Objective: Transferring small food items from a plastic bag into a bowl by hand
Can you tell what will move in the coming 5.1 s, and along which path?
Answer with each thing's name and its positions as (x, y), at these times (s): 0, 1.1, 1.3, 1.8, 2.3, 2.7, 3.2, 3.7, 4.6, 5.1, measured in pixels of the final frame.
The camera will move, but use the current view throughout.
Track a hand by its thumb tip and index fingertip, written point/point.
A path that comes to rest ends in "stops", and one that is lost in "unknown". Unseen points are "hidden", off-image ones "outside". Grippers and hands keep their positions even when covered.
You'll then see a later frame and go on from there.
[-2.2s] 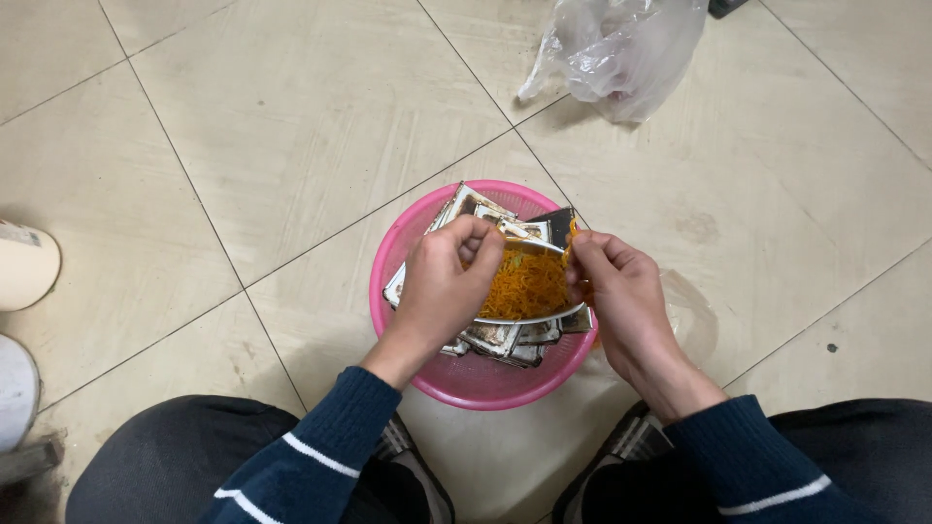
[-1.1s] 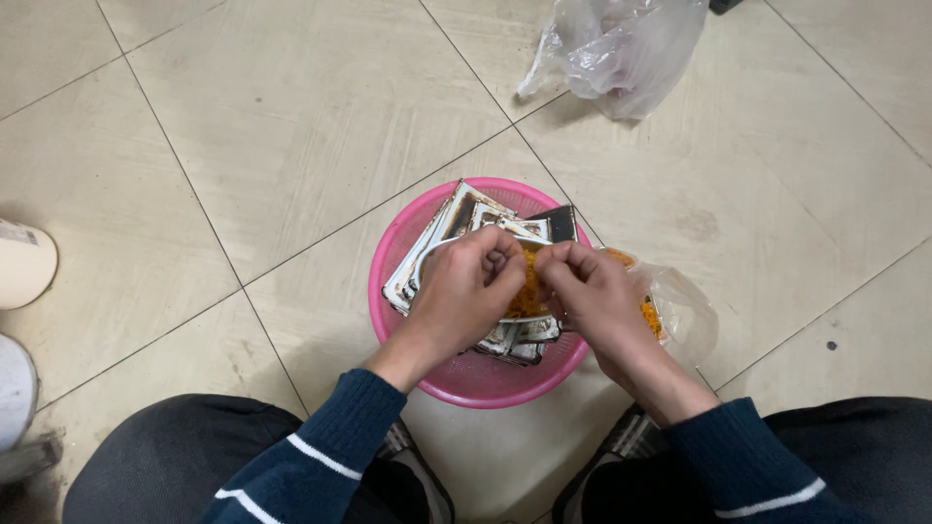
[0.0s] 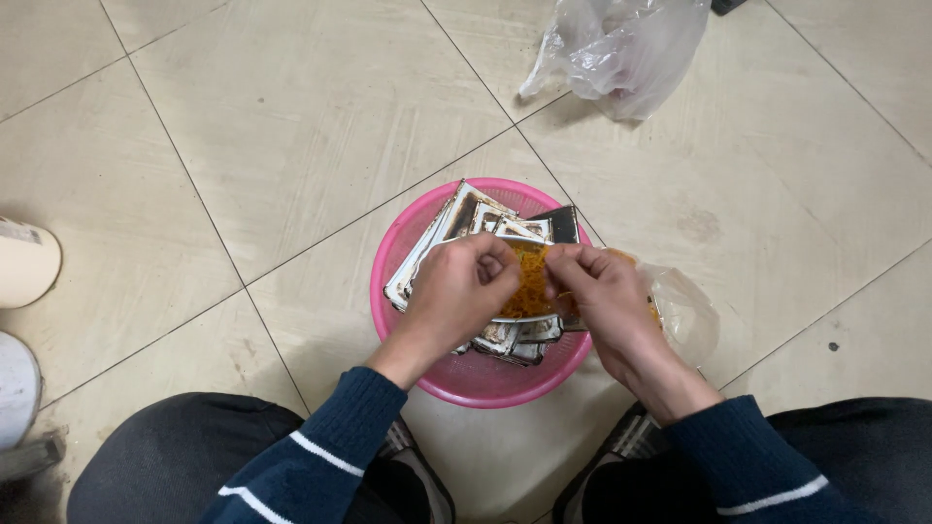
clump of orange shreds: (546, 266) (533, 260) (534, 258) (557, 260) (546, 264) (565, 278) (553, 283) (541, 277) (531, 265) (532, 264)
left hand: (515, 277)/(511, 273) (524, 272)/(522, 272) (531, 269)/(531, 274) (500, 231)/(505, 254) (503, 272)/(503, 266) (505, 259)/(513, 259) (552, 296)/(548, 287) (528, 275)/(537, 259) (517, 267)/(524, 253) (523, 269)/(523, 259)
right hand: (550, 254)/(543, 263) (538, 259)/(531, 261) (543, 255)/(529, 269) (561, 255)/(551, 269) (539, 263)/(551, 269) (572, 246)/(546, 253) (573, 233)/(529, 245) (555, 250)/(518, 250) (540, 264)/(531, 270) (544, 261)/(535, 269)

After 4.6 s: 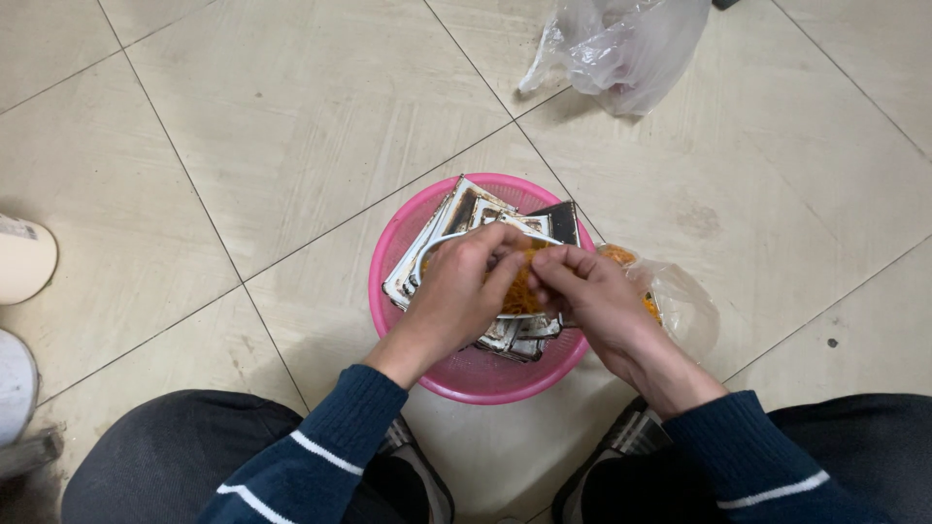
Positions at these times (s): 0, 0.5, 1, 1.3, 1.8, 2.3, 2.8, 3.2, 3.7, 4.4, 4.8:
clump of orange shreds: (532, 262) (533, 261) (535, 259) (531, 259) (545, 260) (550, 264) (532, 264) (531, 264) (526, 262) (556, 263) (553, 258)
left hand: (517, 264)/(525, 250) (523, 266)/(523, 256) (535, 270)/(534, 258) (521, 268)/(524, 259) (514, 260)/(516, 258) (519, 277)/(516, 270) (521, 267)/(523, 262) (523, 267)/(521, 268) (514, 272)/(506, 273) (507, 256)/(502, 257) (503, 259)/(505, 253)
right hand: (540, 261)/(531, 267) (544, 258)/(536, 266) (538, 258)/(532, 269) (542, 258)/(535, 268) (556, 249)/(548, 266) (558, 245)/(547, 267) (540, 252)/(531, 270) (532, 256)/(528, 270) (525, 263)/(524, 273) (558, 254)/(544, 265) (558, 245)/(545, 265)

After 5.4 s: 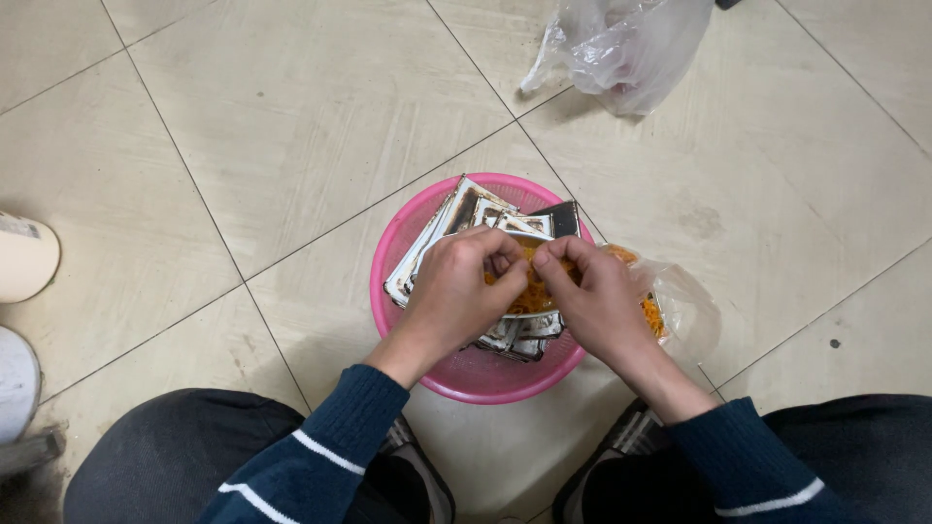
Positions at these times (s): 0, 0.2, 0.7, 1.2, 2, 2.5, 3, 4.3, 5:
clump of orange shreds: (533, 262) (530, 262) (534, 263) (551, 261) (574, 268) (578, 264) (567, 263) (549, 260) (557, 262)
left hand: (522, 270)/(516, 271) (519, 272)/(509, 274) (526, 270)/(524, 260) (515, 259)/(514, 259) (488, 265)/(495, 257) (494, 264)/(498, 264) (486, 298)/(503, 291) (520, 268)/(524, 265) (541, 271)/(539, 262)
right hand: (537, 259)/(534, 267) (532, 260)/(528, 267) (536, 259)/(533, 271) (544, 252)/(540, 271) (543, 266)/(548, 267) (545, 261)/(541, 255) (574, 250)/(552, 233) (543, 260)/(533, 244) (572, 247)/(569, 236)

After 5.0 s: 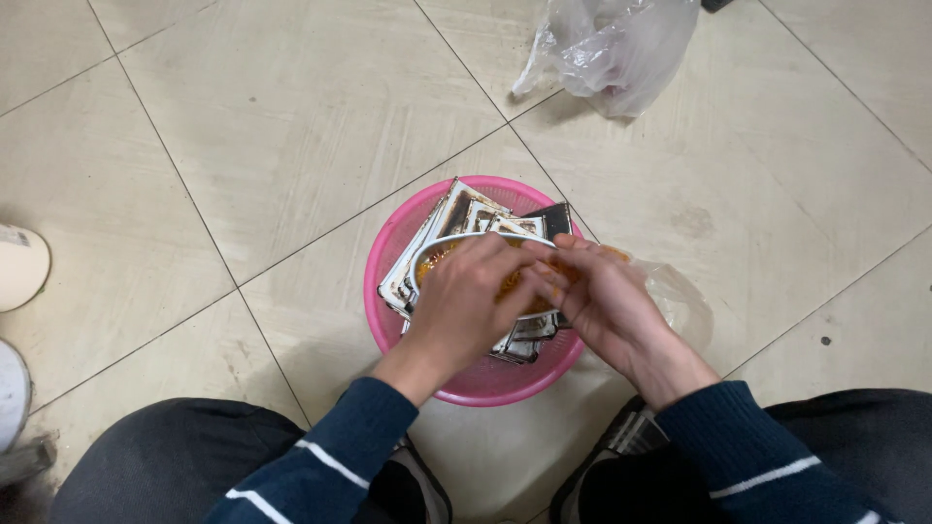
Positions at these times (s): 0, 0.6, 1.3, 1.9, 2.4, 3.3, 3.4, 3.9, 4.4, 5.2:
clump of orange shreds: (550, 265) (548, 265) (547, 263) (547, 265) (528, 263) (540, 267) (541, 268) (531, 264) (535, 262) (527, 261)
left hand: (535, 274)/(533, 266) (516, 276)/(525, 272) (523, 280)/(519, 272) (523, 281)/(529, 272) (514, 267)/(514, 258) (517, 268)/(512, 269) (514, 268)/(510, 269) (505, 258)/(504, 258) (501, 267)/(511, 260) (521, 265)/(518, 260)
right hand: (566, 251)/(562, 239) (559, 249)/(537, 233) (557, 250)/(537, 229) (555, 254)/(535, 224) (533, 261)/(529, 265) (524, 268)/(530, 269) (520, 264)/(522, 269) (539, 254)/(530, 266) (547, 251)/(537, 264) (538, 257)/(524, 269)

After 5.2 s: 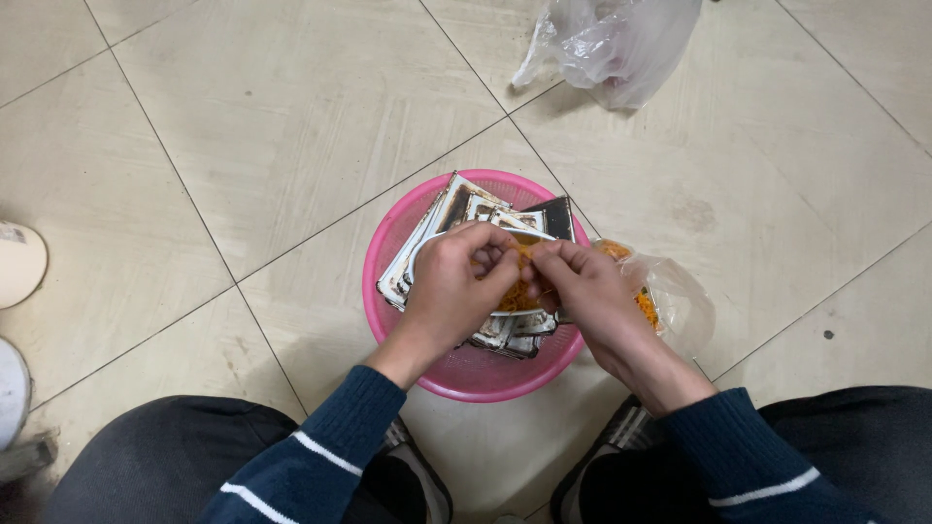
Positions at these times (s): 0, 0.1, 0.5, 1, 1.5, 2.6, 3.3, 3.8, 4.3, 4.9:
clump of orange shreds: (526, 256) (523, 255) (526, 258) (523, 255) (525, 258) (562, 261) (565, 261) (561, 267) (541, 264) (550, 261)
left hand: (519, 260)/(517, 255) (517, 259)/(515, 254) (504, 253)/(507, 254) (519, 261)/(512, 256) (514, 266)/(511, 265) (506, 255)/(508, 250) (496, 259)/(503, 255) (500, 261)/(512, 253) (523, 280)/(531, 253) (475, 278)/(482, 272)
right hand: (537, 252)/(523, 264) (525, 258)/(515, 272) (534, 252)/(521, 266) (530, 252)/(522, 267) (524, 256)/(519, 271) (544, 249)/(538, 263) (537, 261)/(533, 256) (576, 229)/(544, 229) (552, 246)/(532, 224) (553, 243)/(532, 231)

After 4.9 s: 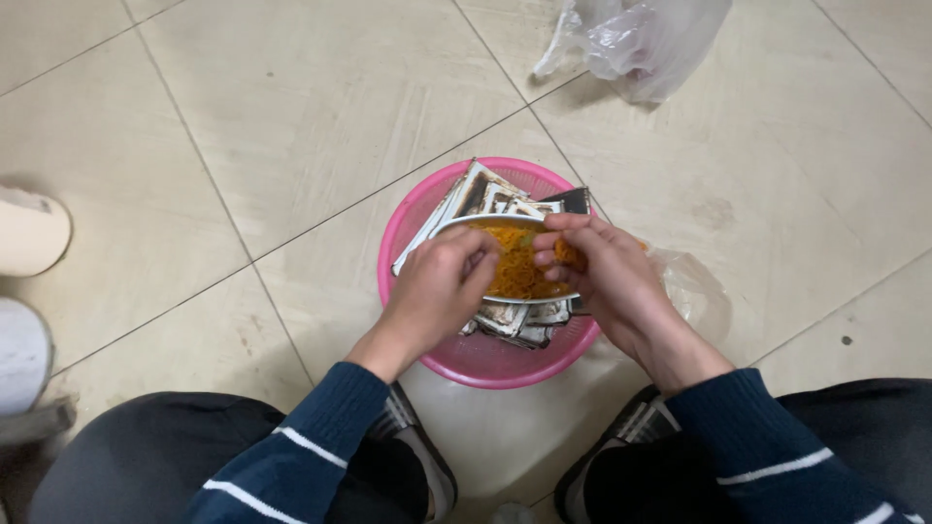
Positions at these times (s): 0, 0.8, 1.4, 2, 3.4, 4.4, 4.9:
left hand: (491, 265)/(498, 260) (460, 328)/(462, 335) (456, 326)/(460, 330) (462, 333)/(458, 335) (484, 240)/(489, 246) (532, 245)/(527, 257) (507, 234)/(504, 237)
right hand: (571, 233)/(550, 220) (574, 231)/(550, 218) (573, 231)/(550, 220) (573, 226)/(549, 219) (601, 230)/(571, 216) (556, 242)/(534, 239) (576, 234)/(549, 242)

